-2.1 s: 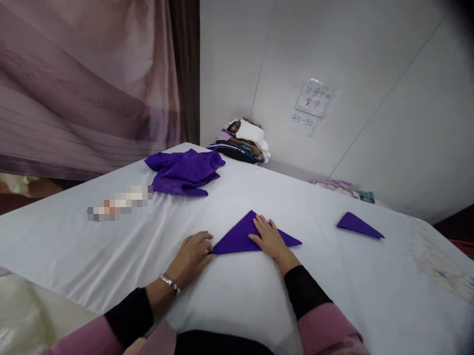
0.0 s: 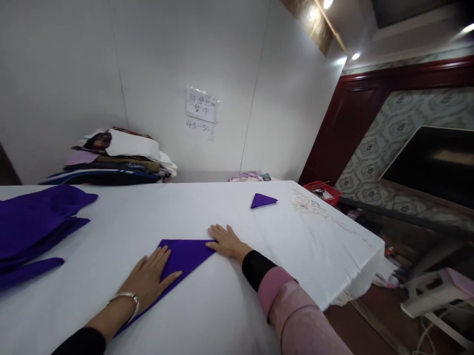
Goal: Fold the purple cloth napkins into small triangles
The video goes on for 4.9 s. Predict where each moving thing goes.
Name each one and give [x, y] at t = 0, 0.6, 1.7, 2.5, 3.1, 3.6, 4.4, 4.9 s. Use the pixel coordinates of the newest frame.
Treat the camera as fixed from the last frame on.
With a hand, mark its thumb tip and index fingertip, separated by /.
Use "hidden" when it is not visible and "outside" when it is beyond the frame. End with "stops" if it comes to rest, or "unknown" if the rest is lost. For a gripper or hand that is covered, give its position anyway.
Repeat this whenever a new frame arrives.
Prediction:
purple cloth napkin: [176, 263] [176, 263] [176, 263] [176, 263] [176, 263] [166, 276] [170, 285] [173, 267]
left hand: [179, 273]/[170, 250] [181, 271]/[173, 251] [171, 270]/[173, 254] [177, 266]/[175, 249] [176, 265]/[175, 249] [164, 264]/[171, 251] [141, 279]/[161, 270] [136, 283]/[161, 270]
right hand: [208, 243]/[209, 229] [203, 259]/[204, 240] [176, 273]/[179, 250] [200, 266]/[202, 245] [185, 275]/[189, 249] [177, 279]/[177, 254] [189, 318]/[164, 315] [183, 289]/[174, 288]

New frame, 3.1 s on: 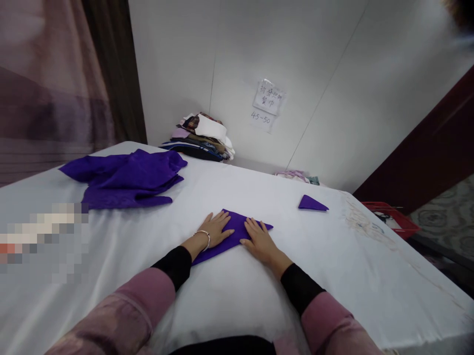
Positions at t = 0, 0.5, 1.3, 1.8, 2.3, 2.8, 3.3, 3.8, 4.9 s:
purple cloth napkin: [233, 231] [228, 235] [232, 242] [237, 230] [245, 226] [244, 225] [243, 226] [245, 231] [243, 227]
left hand: [234, 230]/[232, 218] [225, 225]/[229, 218] [211, 229]/[222, 229] [208, 231]/[222, 229] [223, 222]/[219, 230] [224, 222]/[219, 230] [224, 223]/[218, 230] [229, 233]/[222, 241] [226, 229]/[219, 238]
right hand: [241, 240]/[243, 222] [235, 240]/[234, 222] [241, 274]/[226, 262] [242, 250]/[236, 246] [252, 218]/[254, 217] [255, 213]/[258, 217] [256, 215]/[259, 213] [260, 219]/[263, 218] [252, 212]/[253, 211]

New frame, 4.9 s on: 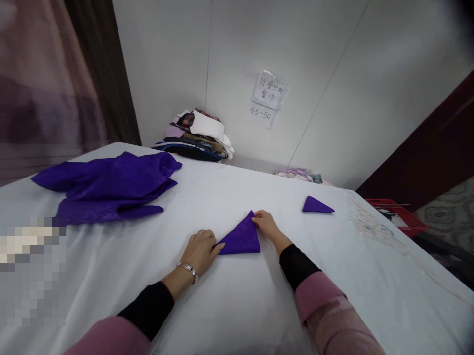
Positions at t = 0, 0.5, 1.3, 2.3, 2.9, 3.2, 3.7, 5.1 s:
purple cloth napkin: [242, 239] [242, 238] [242, 239] [216, 245] [221, 256] [224, 248] stops
left hand: [224, 242]/[216, 253] [220, 243]/[216, 247] [221, 245]/[216, 246] [188, 229]/[186, 218] [224, 239]/[224, 234] [247, 247]/[250, 242] [247, 245]/[247, 241] [250, 242]/[247, 245]
right hand: [252, 220]/[253, 218] [254, 220]/[253, 216] [249, 214]/[251, 213] [256, 232]/[252, 222] [253, 244]/[250, 241] stops

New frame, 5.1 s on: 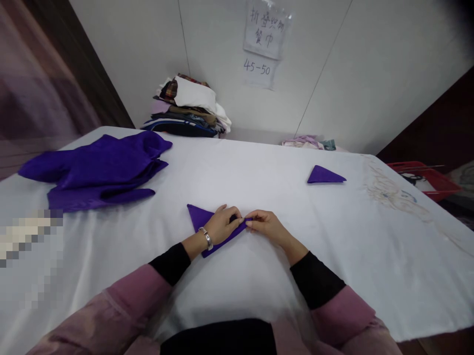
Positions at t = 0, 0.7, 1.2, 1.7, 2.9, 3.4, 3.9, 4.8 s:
purple cloth napkin: [213, 226] [212, 226] [220, 233] [226, 238] [221, 226] [217, 226] stops
left hand: [243, 219]/[241, 222] [244, 220]/[245, 223] [228, 211]/[221, 218] [209, 229]/[207, 227] [199, 239]/[202, 239] [227, 268]/[235, 238] [226, 266]/[236, 241] [190, 250]/[188, 223]
right hand: [247, 223]/[245, 220] [249, 221]/[245, 219] [248, 220]/[246, 220] [254, 217]/[251, 215] [251, 247]/[239, 246] [246, 251]/[241, 248] [215, 261]/[208, 238] [206, 255]/[216, 222]

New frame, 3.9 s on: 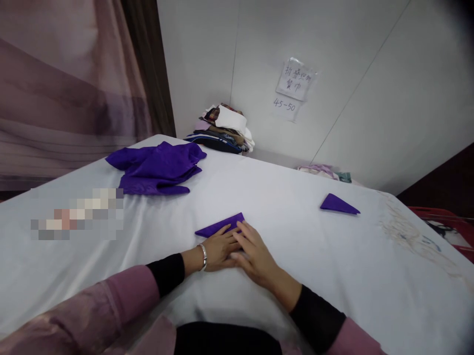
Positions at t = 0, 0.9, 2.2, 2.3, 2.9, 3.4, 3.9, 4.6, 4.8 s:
purple cloth napkin: [229, 229] [229, 229] [229, 229] [229, 229] [229, 229] [229, 229] [229, 229] [238, 234] [237, 235]
left hand: [241, 265]/[251, 245] [212, 243]/[212, 220] [253, 245]/[250, 222] [251, 243]/[250, 222] [205, 221]/[202, 206] [240, 236]/[242, 218] [239, 221]/[237, 216] [241, 229]/[238, 223] [243, 230]/[241, 225]
right hand: [236, 254]/[232, 233] [224, 251]/[235, 225] [237, 258]/[245, 231] [237, 258]/[246, 231] [236, 258]/[246, 231] [233, 260]/[246, 229] [236, 258]/[248, 226] [252, 271]/[256, 241] [260, 253]/[263, 229]

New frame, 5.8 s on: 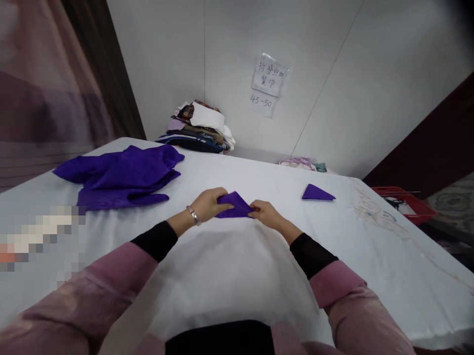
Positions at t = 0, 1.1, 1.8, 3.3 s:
purple cloth napkin: [231, 207] [234, 243] [234, 244] [242, 247]
left hand: [233, 206]/[228, 204] [249, 257]/[249, 233] [242, 234]/[244, 225] [253, 230]/[248, 236]
right hand: [249, 214]/[248, 213] [265, 225]/[259, 216] [248, 244]/[246, 225] [257, 236]/[254, 227]

